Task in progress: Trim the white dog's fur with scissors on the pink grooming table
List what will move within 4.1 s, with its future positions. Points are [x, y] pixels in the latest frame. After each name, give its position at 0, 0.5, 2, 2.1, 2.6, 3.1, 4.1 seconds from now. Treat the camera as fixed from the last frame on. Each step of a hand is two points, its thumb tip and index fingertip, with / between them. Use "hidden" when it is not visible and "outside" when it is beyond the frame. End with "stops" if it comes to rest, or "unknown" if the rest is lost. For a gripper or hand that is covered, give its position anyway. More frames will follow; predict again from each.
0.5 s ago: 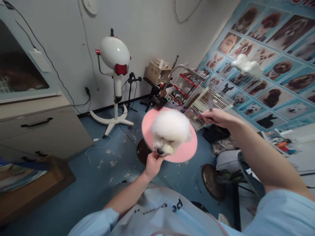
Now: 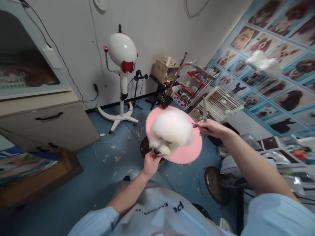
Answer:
silver grooming scissors: [205, 111] [188, 147] [180, 147] [177, 150] [187, 126] [187, 122] [193, 114]
purple grooming comb: [195, 125] [183, 152] hidden hidden hidden [161, 143] [161, 143]
fluffy white dog: [170, 131] [174, 126] [178, 129] [177, 129] [176, 131] stops
left hand: [164, 152]/[164, 150] [168, 148]/[169, 145] [170, 152]/[171, 154] [169, 152]/[171, 155] [171, 153]/[172, 156] [169, 155]/[170, 158] [168, 158]/[169, 160]
right hand: [198, 120]/[197, 122] [183, 144]/[186, 148] [191, 163]/[184, 165] [186, 167]/[182, 168] [210, 127]/[206, 132] [211, 126]/[208, 125] [212, 109]/[214, 107]

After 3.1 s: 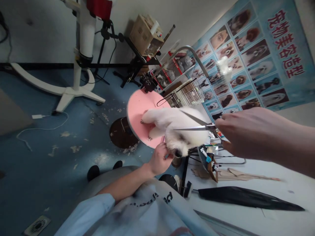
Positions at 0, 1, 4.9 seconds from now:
silver grooming scissors: [205, 127] [204, 117] hidden
left hand: [174, 153]/[174, 155] [175, 156]/[174, 158] [177, 144]/[177, 141]
right hand: [234, 137]/[234, 137] [227, 117]/[230, 116] unknown

